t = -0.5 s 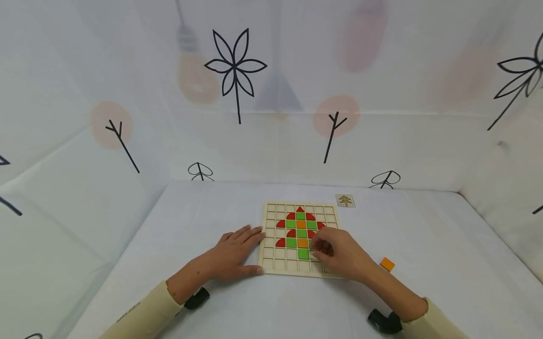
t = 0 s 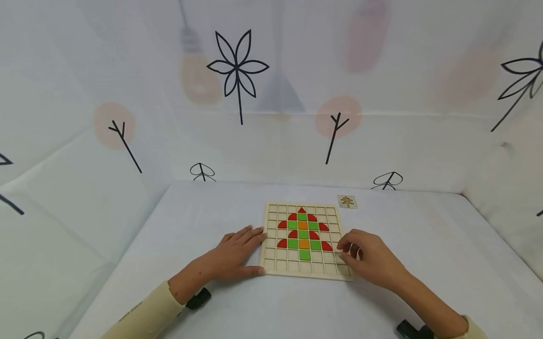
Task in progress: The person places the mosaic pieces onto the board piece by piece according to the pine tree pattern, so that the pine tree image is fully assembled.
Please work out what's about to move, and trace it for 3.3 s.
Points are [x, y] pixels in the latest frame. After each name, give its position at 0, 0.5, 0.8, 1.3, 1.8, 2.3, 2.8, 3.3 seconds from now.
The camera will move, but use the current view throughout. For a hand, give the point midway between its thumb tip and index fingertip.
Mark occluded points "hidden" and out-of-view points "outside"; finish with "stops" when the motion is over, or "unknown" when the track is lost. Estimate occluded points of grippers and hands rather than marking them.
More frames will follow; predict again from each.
orange square mosaic tile: [389, 266] [389, 266] [389, 266] [389, 264] [387, 265] [369, 262] [334, 262] [311, 263]
right hand: [348, 255] [386, 255] [399, 263] [400, 266] [397, 267] [376, 264] [342, 261] [321, 262]

